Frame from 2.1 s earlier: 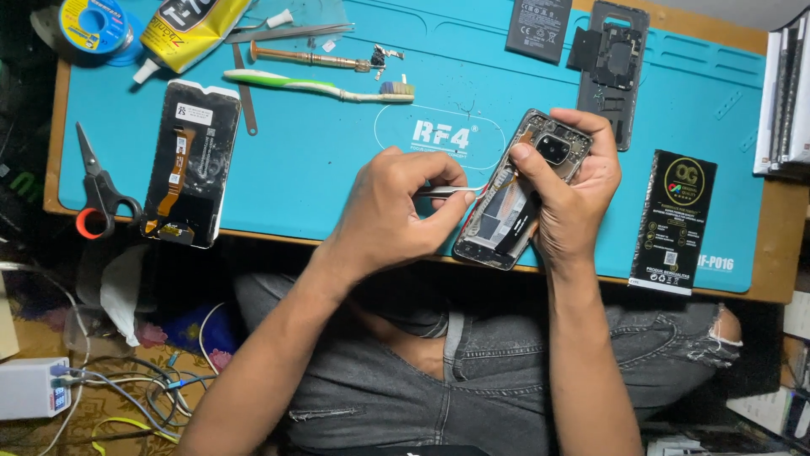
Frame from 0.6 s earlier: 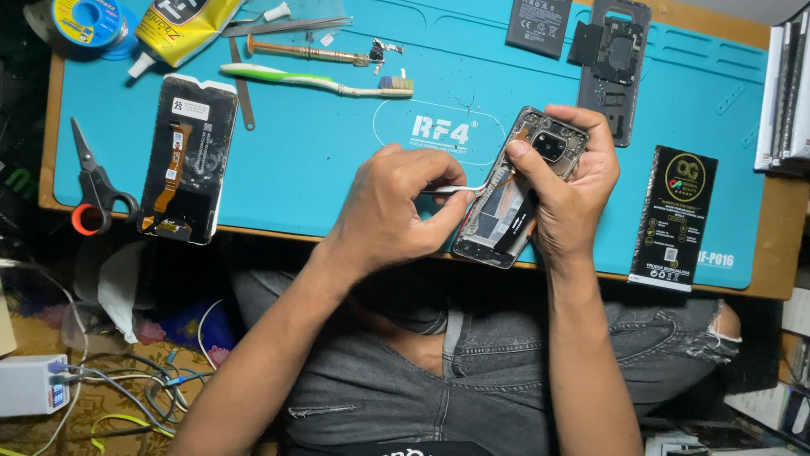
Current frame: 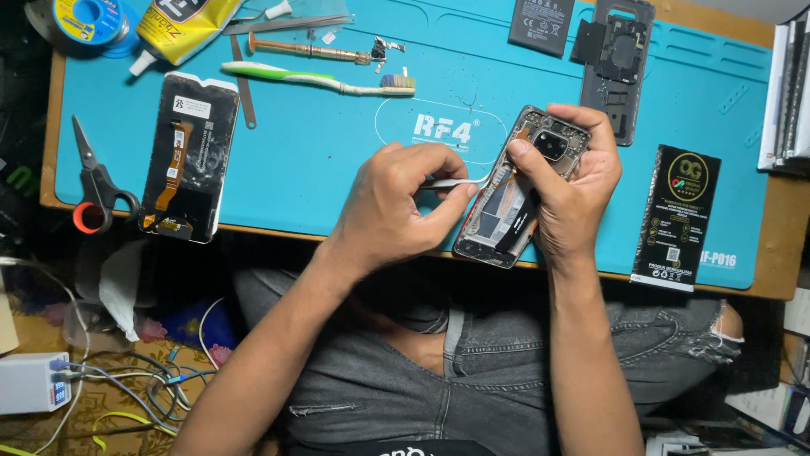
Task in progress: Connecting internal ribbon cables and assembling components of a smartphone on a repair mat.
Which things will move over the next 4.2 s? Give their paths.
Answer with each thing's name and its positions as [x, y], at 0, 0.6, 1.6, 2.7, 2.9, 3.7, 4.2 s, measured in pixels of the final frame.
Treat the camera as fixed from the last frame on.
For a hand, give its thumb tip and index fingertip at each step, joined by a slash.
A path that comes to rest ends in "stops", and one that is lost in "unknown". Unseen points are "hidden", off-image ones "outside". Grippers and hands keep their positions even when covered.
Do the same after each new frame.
opened smartphone: [521, 186] [521, 188] [519, 188] [519, 190] [519, 190] [526, 189] [538, 173]
curved metal tweezers: [445, 184] [445, 183] [444, 183] [445, 183] [444, 183] [459, 176] [472, 187]
left hand: [466, 188]/[460, 189] [468, 184]/[464, 185] [468, 186]/[464, 187] [469, 186]/[463, 186] [471, 186]/[464, 187] [479, 173]/[495, 172] [494, 197]/[510, 150]
right hand: [507, 142]/[553, 111] [505, 145]/[549, 113] [503, 148]/[547, 114] [500, 149]/[545, 115] [501, 148]/[546, 114] [520, 152]/[578, 106] [541, 132]/[593, 104]

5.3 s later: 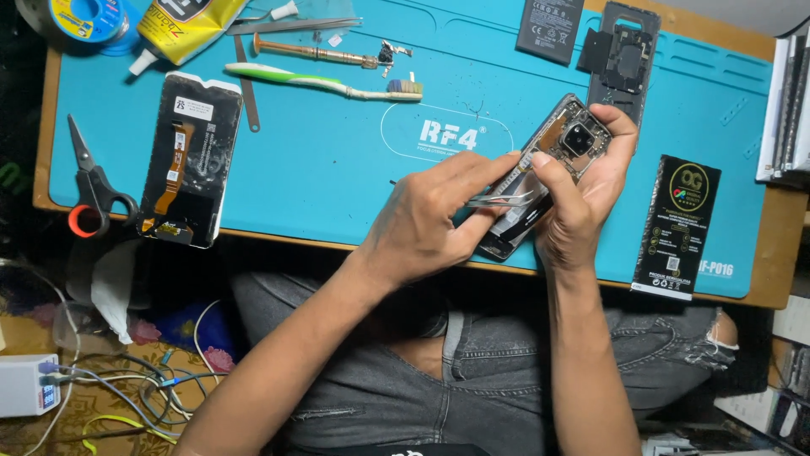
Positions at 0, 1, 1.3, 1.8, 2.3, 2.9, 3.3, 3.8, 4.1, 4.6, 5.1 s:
opened smartphone: [544, 177] [534, 175] [536, 175] [534, 175] [534, 173] [531, 173] [528, 173] [526, 174] [521, 182] stops
curved metal tweezers: [478, 200] [477, 205] [478, 205] [476, 204] [469, 201] [467, 195] [464, 195] [461, 197] [456, 188] [456, 181] [460, 180]
left hand: [501, 204]/[520, 160] [486, 206]/[512, 157] [485, 207]/[514, 157] [484, 203]/[512, 155] [488, 202]/[505, 150] [487, 202]/[503, 151] [485, 201]/[502, 150] [484, 202]/[500, 151] [473, 186]/[494, 157] [469, 186]/[486, 179] [469, 183]/[486, 174]
right hand: [541, 153]/[602, 113] [528, 160]/[592, 110] [528, 159]/[594, 109] [522, 160]/[587, 109] [531, 155]/[596, 109] [527, 155]/[590, 107] [529, 153]/[587, 108] [526, 154]/[585, 108] [516, 160]/[582, 117] [499, 169]/[568, 122] [500, 168]/[568, 123]

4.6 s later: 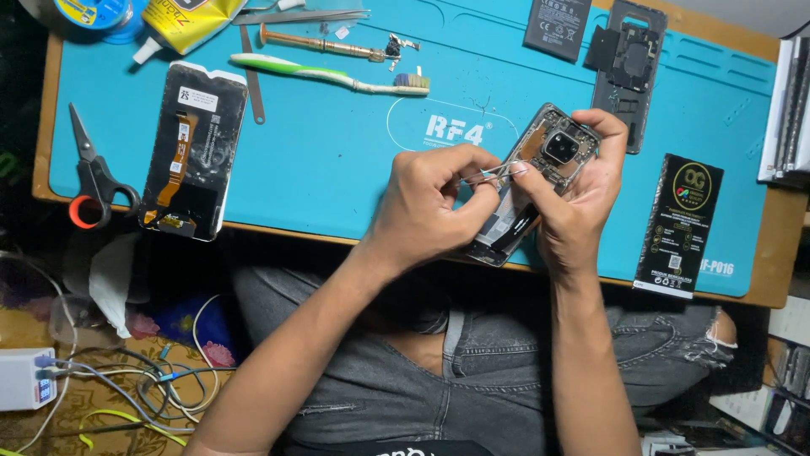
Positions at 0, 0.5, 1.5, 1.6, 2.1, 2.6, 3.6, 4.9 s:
opened smartphone: [532, 185] [531, 186] [528, 186] [529, 186] [528, 186] [527, 182] [524, 180] [516, 180]
curved metal tweezers: [468, 179] [473, 179] [472, 178] [471, 178] [460, 174] [462, 163] stops
left hand: [481, 184]/[500, 178] [482, 181]/[500, 172] [479, 176]/[506, 170] [484, 178]/[504, 170] [479, 168]/[496, 160] [480, 172]/[492, 159] [474, 171]/[485, 157] [495, 167]/[501, 153]
right hand: [511, 167]/[582, 120] [512, 166]/[582, 121] [508, 163]/[577, 119] [509, 164]/[578, 119] [508, 167]/[578, 121] [527, 163]/[576, 117] [524, 163]/[571, 120] [505, 177]/[514, 161]

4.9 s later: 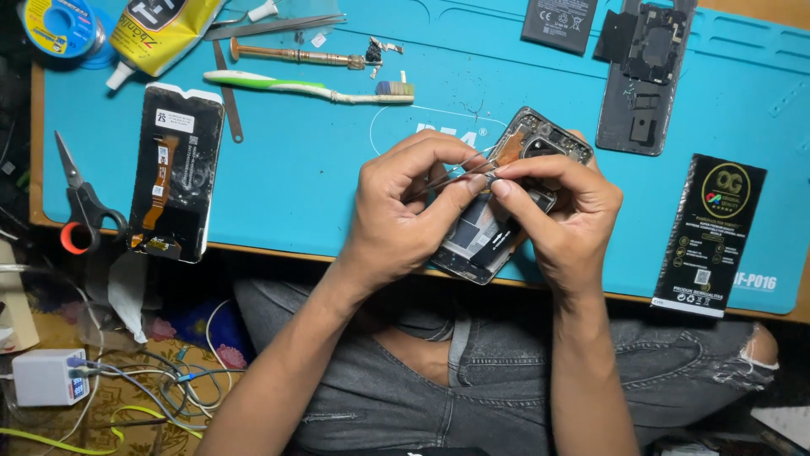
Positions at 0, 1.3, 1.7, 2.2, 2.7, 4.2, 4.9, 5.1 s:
opened smartphone: [510, 195] [507, 199] [503, 199] [516, 201] [513, 212] [498, 217] [493, 221] [486, 225]
curved metal tweezers: [445, 181] [438, 183] [431, 178] [440, 178] [444, 189] [462, 208] [432, 196] [437, 200]
left hand: [477, 186]/[481, 172] [474, 173]/[478, 167] [457, 173]/[462, 170] [464, 167]/[473, 161] [460, 191]/[472, 176] [451, 220]/[479, 160] [442, 196]/[448, 159] [444, 201]/[451, 163]
right hand: [499, 191]/[507, 174] [482, 185]/[491, 173] [508, 167]/[528, 115] [526, 167]/[576, 139] [530, 188]/[557, 128] [506, 211]/[524, 172] [499, 284]/[510, 171] [508, 282]/[507, 191]

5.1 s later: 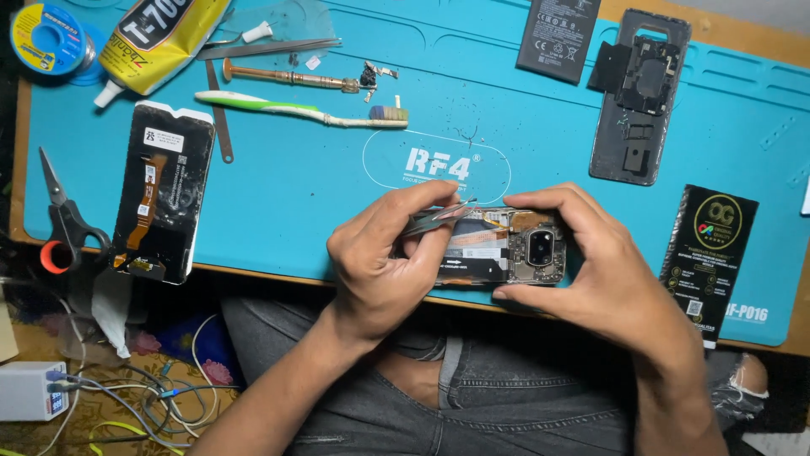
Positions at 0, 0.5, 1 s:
curved metal tweezers: [433, 220] [447, 231] [446, 228]
left hand: [441, 220]/[448, 184] [452, 233]/[465, 197] [451, 232]/[466, 192]
right hand: [506, 302]/[509, 207] [503, 303]/[500, 213] [497, 301]/[493, 211]

